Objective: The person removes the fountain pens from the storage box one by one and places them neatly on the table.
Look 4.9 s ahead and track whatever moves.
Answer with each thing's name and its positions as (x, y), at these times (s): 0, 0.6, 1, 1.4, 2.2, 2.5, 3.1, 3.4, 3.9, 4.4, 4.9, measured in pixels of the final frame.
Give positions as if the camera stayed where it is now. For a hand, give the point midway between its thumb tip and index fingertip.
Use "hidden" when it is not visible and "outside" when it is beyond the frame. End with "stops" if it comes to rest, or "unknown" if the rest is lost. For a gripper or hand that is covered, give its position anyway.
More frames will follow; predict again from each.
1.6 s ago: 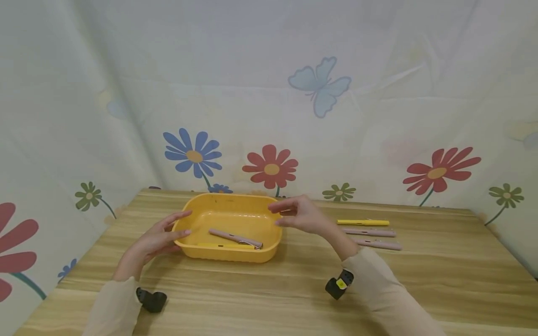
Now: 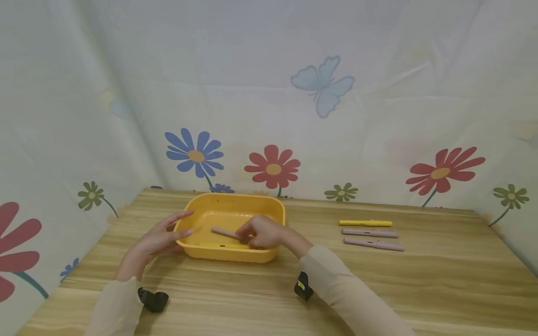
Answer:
light purple fountain pen: (236, 236) (237, 236) (238, 235) (239, 233) (246, 221) (258, 216) (292, 211) (311, 212) (338, 226) (363, 240) (374, 250)
right hand: (238, 237) (241, 235) (247, 236) (248, 235) (256, 218) (268, 214) (303, 211) (322, 213) (349, 227) (371, 239) (379, 250)

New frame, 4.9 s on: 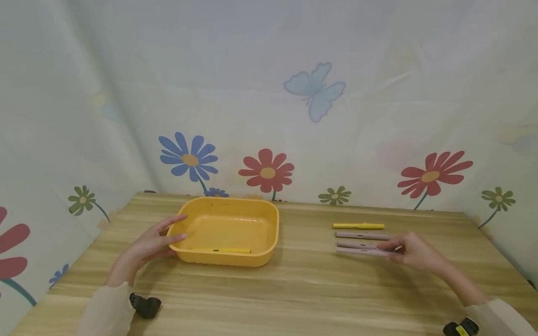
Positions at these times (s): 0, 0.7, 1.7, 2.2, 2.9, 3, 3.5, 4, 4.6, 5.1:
right hand: (372, 252) (374, 257) (373, 259) (372, 256) (368, 242) (365, 238) (341, 228) (312, 223) (268, 220) (234, 230)

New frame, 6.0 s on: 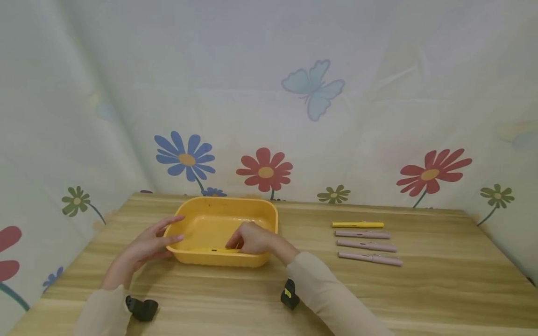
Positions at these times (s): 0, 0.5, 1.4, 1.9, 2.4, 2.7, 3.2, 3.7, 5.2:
yellow fountain pen: (221, 250) (221, 251) (222, 243) (223, 244) (227, 239) (229, 238) (227, 236) (249, 224) (355, 243)
right hand: (227, 249) (226, 248) (230, 241) (232, 239) (232, 242) (238, 241) (240, 235) (260, 221) (363, 242)

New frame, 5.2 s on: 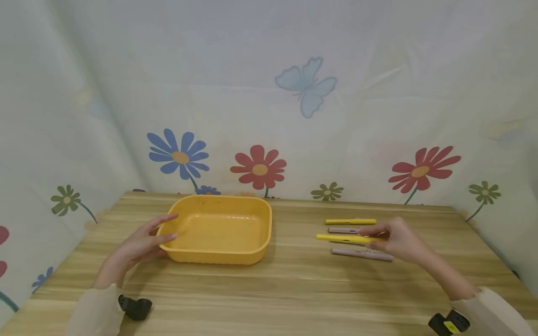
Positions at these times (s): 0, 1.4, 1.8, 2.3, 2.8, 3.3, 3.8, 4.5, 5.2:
yellow fountain pen: (348, 239) (364, 265) stops
right hand: (355, 238) (369, 264) (367, 267) (367, 265) (366, 265) (365, 265) (364, 254) (329, 237) (286, 223)

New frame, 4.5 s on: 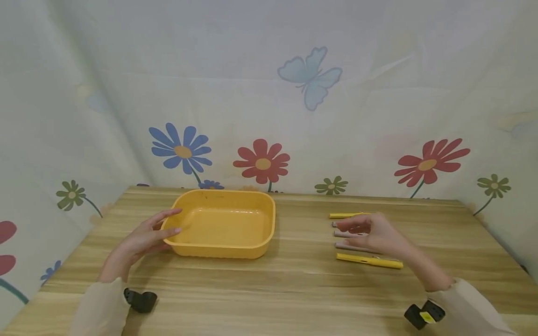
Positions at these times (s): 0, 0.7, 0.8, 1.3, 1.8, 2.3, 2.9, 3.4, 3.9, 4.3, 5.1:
light blue fountain pen: hidden hidden hidden hidden hidden hidden hidden (215, 238) (217, 233) (224, 231) (235, 220)
right hand: (333, 233) (289, 219) (282, 218) (251, 222) (229, 227) (220, 238) (224, 243) (228, 235) (228, 236) (236, 231) (248, 220)

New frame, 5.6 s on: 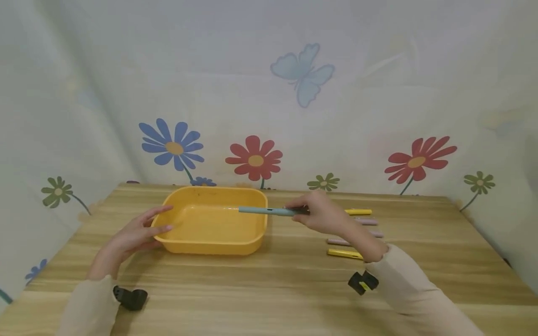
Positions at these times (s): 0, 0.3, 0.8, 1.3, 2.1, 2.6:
light blue fountain pen: (272, 211) (303, 218) (333, 236) (353, 254) (363, 270) (364, 270)
right hand: (282, 213) (311, 220) (341, 237) (357, 254) (368, 272) (368, 271)

